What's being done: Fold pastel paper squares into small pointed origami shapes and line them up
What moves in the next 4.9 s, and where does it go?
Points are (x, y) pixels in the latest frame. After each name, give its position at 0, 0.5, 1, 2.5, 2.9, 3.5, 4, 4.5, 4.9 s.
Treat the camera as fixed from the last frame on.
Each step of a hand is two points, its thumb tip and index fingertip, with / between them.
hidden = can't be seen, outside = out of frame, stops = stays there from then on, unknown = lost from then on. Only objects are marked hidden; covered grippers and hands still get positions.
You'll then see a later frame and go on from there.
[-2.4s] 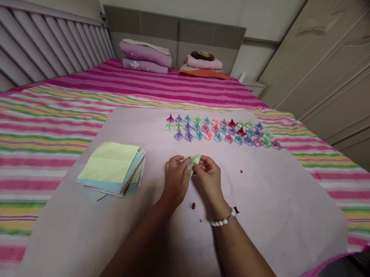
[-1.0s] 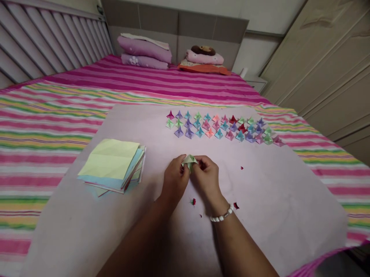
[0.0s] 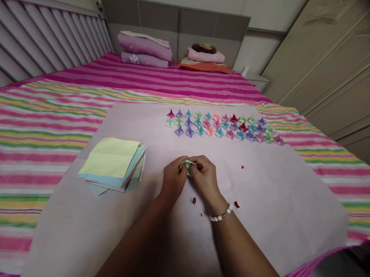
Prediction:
light green origami piece: (188, 165) (194, 163) (190, 155) (182, 162) (184, 157) (188, 158) stops
left hand: (185, 166)/(190, 157) (190, 161)/(192, 156) (191, 159)/(190, 158) (179, 152)/(180, 163) (185, 156)/(185, 158) (189, 159)/(183, 157) (184, 159)/(185, 158) (188, 160)/(184, 157) (191, 164)/(189, 157)
right hand: (193, 166)/(186, 161) (197, 159)/(195, 156) (195, 159)/(196, 155) (181, 167)/(184, 175) (188, 160)/(189, 161) (191, 160)/(192, 155) (193, 162)/(192, 159) (189, 162)/(190, 160) (192, 161)/(194, 157)

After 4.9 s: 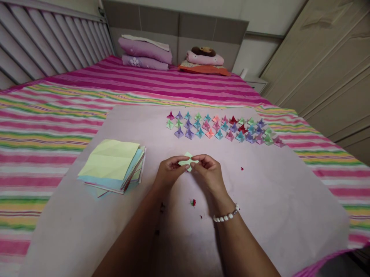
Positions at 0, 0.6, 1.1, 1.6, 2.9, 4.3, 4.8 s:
left hand: (190, 166)/(189, 158) (188, 164)/(185, 162) (182, 156)/(185, 162) (191, 164)/(187, 163) (194, 166)/(191, 162) (190, 169)/(196, 164) (187, 160)/(183, 157)
right hand: (191, 163)/(193, 159) (189, 163)/(191, 162) (186, 165)/(190, 168) (190, 161)/(191, 166) (193, 164)/(193, 166) (195, 160)/(193, 160) (187, 162)/(187, 166)

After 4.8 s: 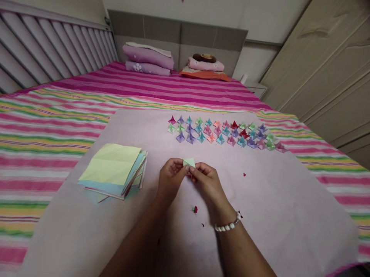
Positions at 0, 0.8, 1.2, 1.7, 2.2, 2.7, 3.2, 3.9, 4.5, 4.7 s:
light green origami piece: (189, 163) (183, 173) (190, 163) (191, 168) (191, 171) (191, 170) (190, 167) (189, 168) stops
left hand: (190, 166)/(185, 163) (184, 161)/(180, 175) (191, 167)/(184, 162) (192, 168)/(187, 165) (192, 169)/(190, 167) (193, 170)/(189, 170) (192, 169)/(185, 162) (191, 171)/(189, 164) (189, 169)/(191, 171) (191, 168)/(189, 172)
right hand: (190, 168)/(189, 171) (183, 175)/(188, 183) (191, 166)/(192, 174) (191, 170)/(193, 164) (194, 171)/(194, 167) (195, 171)/(193, 170) (192, 171)/(195, 160) (193, 168)/(199, 156) (192, 168)/(191, 164) (192, 168)/(190, 169)

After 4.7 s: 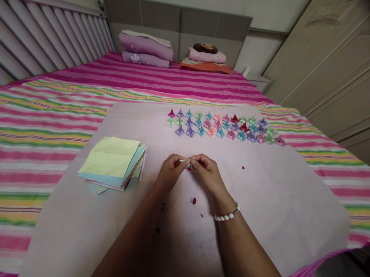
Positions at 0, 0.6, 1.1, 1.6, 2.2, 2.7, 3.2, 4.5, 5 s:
left hand: (190, 161)/(188, 164) (185, 157)/(183, 166) (185, 157)/(184, 154) (189, 163)/(192, 160) (185, 160)/(189, 161) (185, 161)/(190, 162) (183, 161)/(188, 161) stops
right hand: (190, 160)/(189, 161) (190, 161)/(193, 166) (197, 156)/(200, 157) (197, 155)/(199, 161) (191, 160)/(189, 160) (191, 162)/(189, 163) (191, 163)/(190, 165) (191, 162)/(188, 165) (190, 162)/(188, 162)

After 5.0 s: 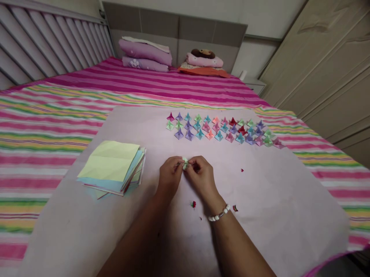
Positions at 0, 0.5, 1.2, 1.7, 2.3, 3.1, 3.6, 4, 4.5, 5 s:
light green origami piece: (185, 163) (187, 163) (186, 163) (186, 163) (185, 164) (185, 165) (180, 164) (169, 140) (165, 135) (167, 135)
left hand: (182, 164)/(185, 163) (182, 165)/(186, 164) (183, 166)/(186, 166) (183, 164)/(185, 163) (179, 163)/(181, 160) (179, 166)/(185, 161) (175, 161)/(176, 150) (165, 155)/(160, 146) stops
right hand: (189, 165)/(188, 165) (190, 165)/(189, 166) (191, 166)/(189, 166) (190, 164)/(191, 163) (193, 165)/(188, 165) (194, 167)/(186, 164) (187, 170)/(183, 169) (174, 144)/(171, 145) (169, 136)/(166, 138) (173, 127)/(166, 126)

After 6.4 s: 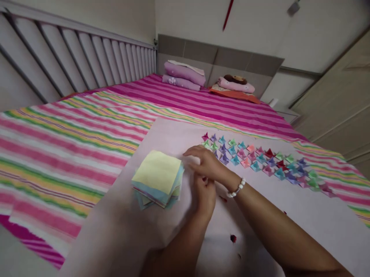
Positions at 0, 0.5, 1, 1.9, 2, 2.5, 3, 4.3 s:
pale yellow paper square: (157, 171) (170, 163) (187, 153) (228, 179) (225, 183) (219, 188) (237, 186) (220, 175)

